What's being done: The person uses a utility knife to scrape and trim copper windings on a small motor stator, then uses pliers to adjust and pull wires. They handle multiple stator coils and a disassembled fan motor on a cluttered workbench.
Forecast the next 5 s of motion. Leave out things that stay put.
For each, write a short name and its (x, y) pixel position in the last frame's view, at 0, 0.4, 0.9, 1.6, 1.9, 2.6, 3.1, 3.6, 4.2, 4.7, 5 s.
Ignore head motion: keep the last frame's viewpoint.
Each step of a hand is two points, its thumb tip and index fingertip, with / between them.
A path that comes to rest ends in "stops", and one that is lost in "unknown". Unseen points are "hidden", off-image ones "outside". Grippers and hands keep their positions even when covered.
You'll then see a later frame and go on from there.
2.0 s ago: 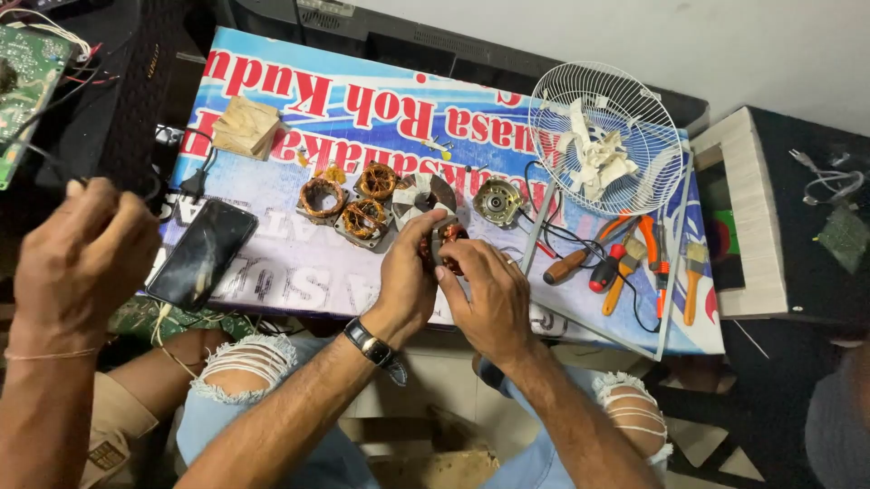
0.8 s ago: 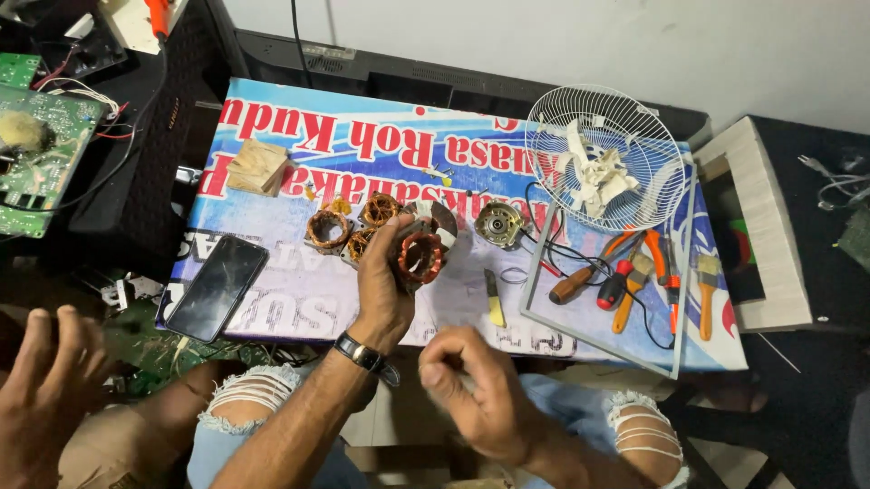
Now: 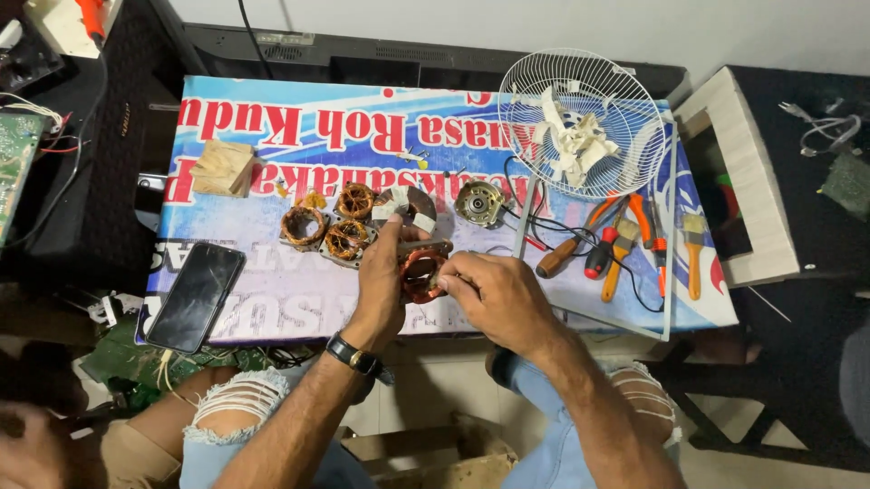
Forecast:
motor stator with reddish copper windings: (423, 273) (423, 277) (420, 256) (418, 257) (417, 257) (407, 254) (406, 253) (402, 251) (415, 259) stops
left hand: (395, 218)/(426, 240) (402, 216)/(435, 241) (431, 247)/(438, 224) (434, 259)/(430, 222) (432, 261)/(425, 223) (422, 257)/(416, 216) (420, 256)/(415, 216) (417, 255)/(413, 216) (431, 251)/(430, 224) stops
right hand: (442, 275)/(440, 283) (462, 272)/(460, 272) (494, 257)/(490, 256) (491, 247)/(490, 245) (486, 241)/(488, 238) (481, 241)/(483, 237) (490, 237)/(469, 238) (490, 283)/(485, 276) (506, 232)/(502, 230) (495, 228)/(494, 223) (479, 236)/(475, 229)

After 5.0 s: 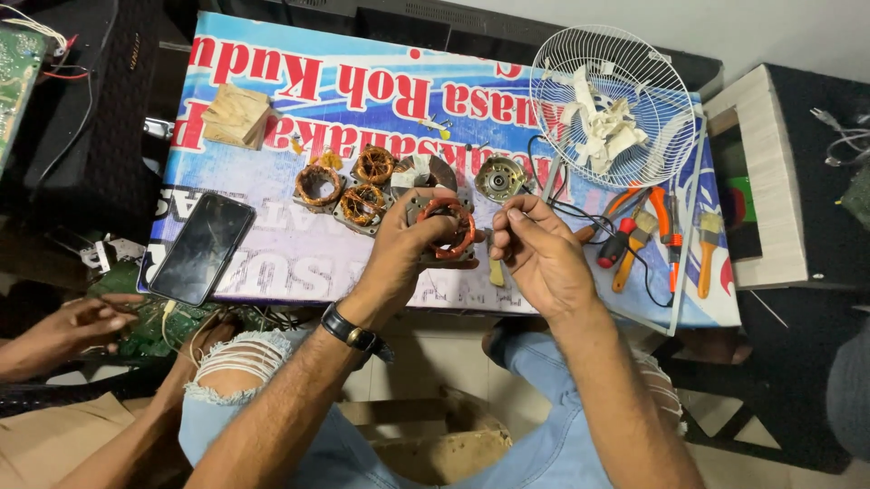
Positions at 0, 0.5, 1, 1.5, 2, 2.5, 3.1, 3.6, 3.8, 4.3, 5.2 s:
motor stator with reddish copper windings: (443, 230) (442, 231) (444, 231) (444, 233) (447, 235) (451, 238) (449, 233) (458, 235) (454, 239) (451, 240) (452, 248)
left hand: (463, 225)/(457, 194) (462, 225)/(457, 194) (462, 228)/(458, 195) (461, 232)/(457, 198) (465, 226)/(459, 199) (457, 207)/(461, 199) (447, 217)/(452, 198) (457, 221)/(460, 199) (457, 219)/(462, 204) (452, 216)/(461, 204) (461, 224)/(459, 208)
right hand: (511, 213)/(506, 206) (510, 211)/(507, 205) (508, 212)/(504, 207) (502, 216)/(498, 211) (482, 228)/(480, 223) (483, 228)/(477, 222) (474, 255)/(471, 214) (499, 237)/(485, 214) (494, 231)/(478, 208) (484, 239)/(479, 231) (469, 240)/(474, 231)

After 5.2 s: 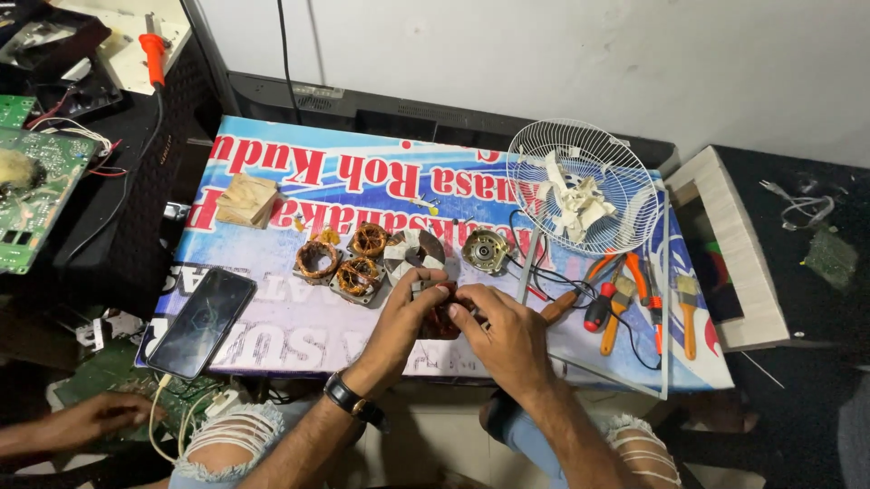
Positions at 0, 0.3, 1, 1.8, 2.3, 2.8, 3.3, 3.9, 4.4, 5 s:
motor stator with reddish copper windings: (438, 311) (441, 308) (455, 307) (477, 324) (446, 292) (423, 267) (418, 267) (412, 268) (414, 270) (432, 234)
left hand: (445, 289)/(444, 275) (451, 287)/(450, 274) (474, 331)/(468, 285) (490, 335)/(474, 298) (465, 300)/(447, 273) (428, 265)/(410, 251) (419, 274)/(399, 250) (422, 276)/(401, 252) (416, 273)/(402, 257) (438, 239)/(421, 222)
right hand: (453, 304)/(458, 295) (480, 287)/(477, 295) (493, 282)/(482, 296) (498, 269)/(486, 279) (477, 277)/(467, 286) (451, 295)/(446, 305) (431, 306)/(426, 313) (427, 315)/(424, 315) (428, 300)/(428, 312) (467, 257)/(463, 252)

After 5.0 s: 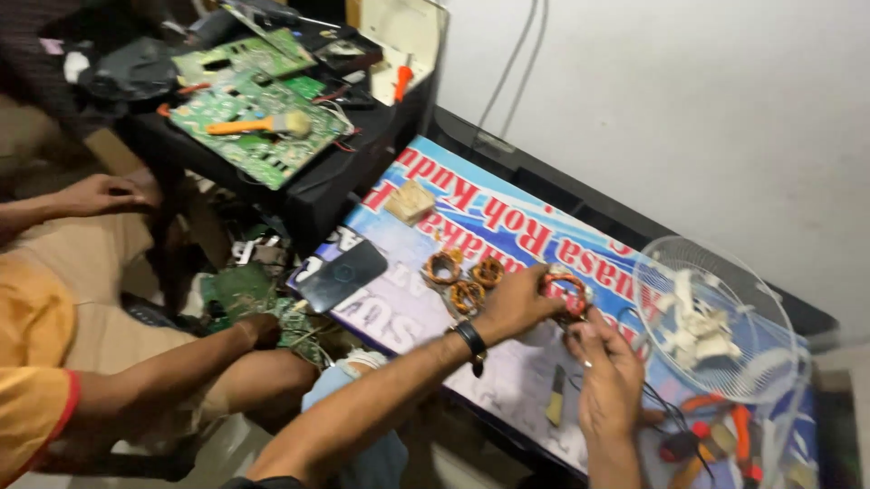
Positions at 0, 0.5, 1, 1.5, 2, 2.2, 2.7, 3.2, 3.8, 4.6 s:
motor stator with reddish copper windings: (563, 295) (530, 311) (537, 309) (533, 300) stops
left hand: (568, 301)/(555, 281) (530, 315)/(518, 293) (528, 301)/(528, 296) (531, 302)/(529, 302) stops
right hand: (585, 329)/(582, 324) (545, 322)/(542, 323) (547, 319)/(542, 323) (558, 317)/(551, 319) (563, 305)/(556, 306) (564, 301)/(558, 303) (560, 300)/(555, 301) (563, 301)/(556, 302) (556, 311)/(555, 303) (558, 314)/(555, 307)

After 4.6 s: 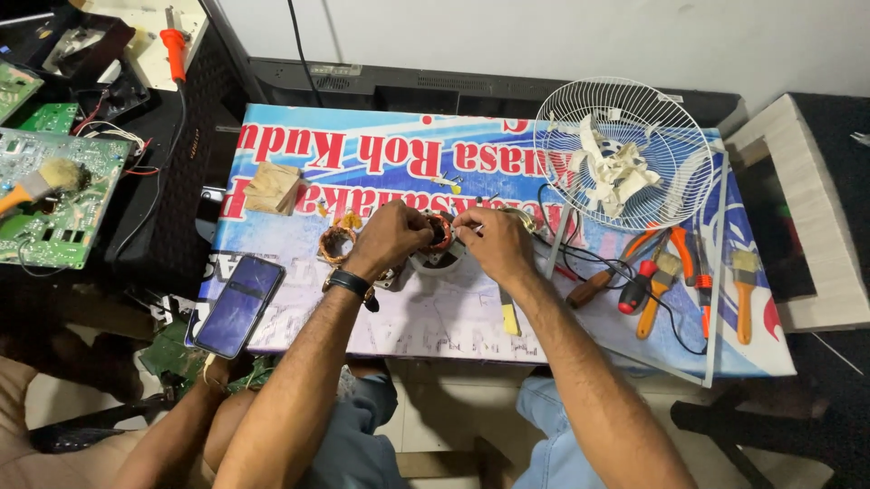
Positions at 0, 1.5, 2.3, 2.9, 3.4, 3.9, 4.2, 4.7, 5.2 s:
left hand: (434, 239)/(430, 239) (429, 234)/(429, 242) (433, 241)/(430, 241) (428, 241)/(429, 240) (429, 235)/(425, 234) (425, 227)/(422, 236) (455, 255)/(448, 259) (461, 268)/(456, 271) (441, 260)/(425, 214)
right hand: (462, 233)/(457, 227) (446, 237)/(446, 235) (450, 236)/(452, 234) (445, 238)/(449, 241) (446, 242)/(449, 235) (447, 244)/(449, 234) (442, 229)/(444, 242) (451, 244)/(451, 245) (467, 252)/(460, 252)

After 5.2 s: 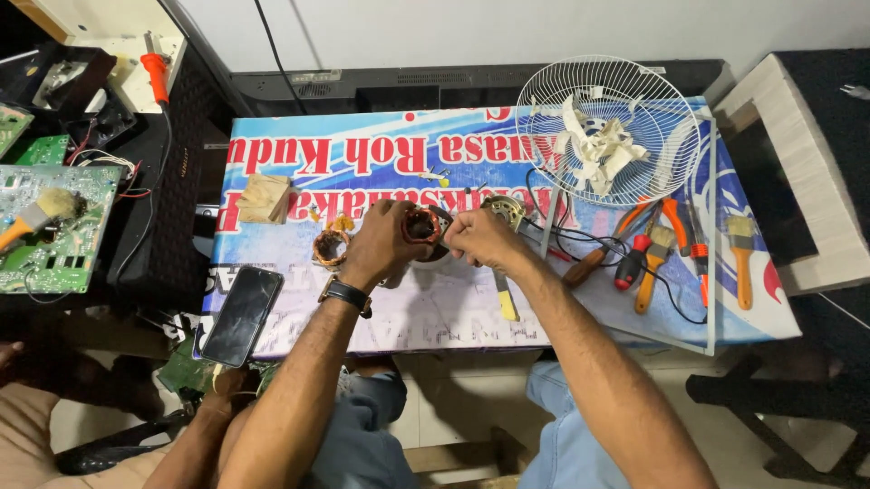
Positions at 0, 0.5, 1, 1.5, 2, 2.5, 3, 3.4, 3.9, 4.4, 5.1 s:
left hand: (431, 254)/(412, 210) (425, 252)/(415, 213) (452, 239)/(456, 225) (419, 226)/(420, 220) (410, 221)/(413, 219) (417, 227)/(420, 225) (425, 234)/(430, 227) (426, 233)/(429, 214) (443, 246)/(447, 231) (422, 226)/(417, 223) (424, 224)/(421, 221)
right hand: (455, 244)/(448, 244) (459, 252)/(454, 253) (456, 236)/(455, 234) (473, 234)/(469, 233) (479, 244)/(477, 245) (476, 246)/(476, 249) (445, 249)/(448, 246) (451, 240)/(455, 244) (451, 231)/(453, 236) (443, 240)/(435, 229) (446, 243)/(436, 230)

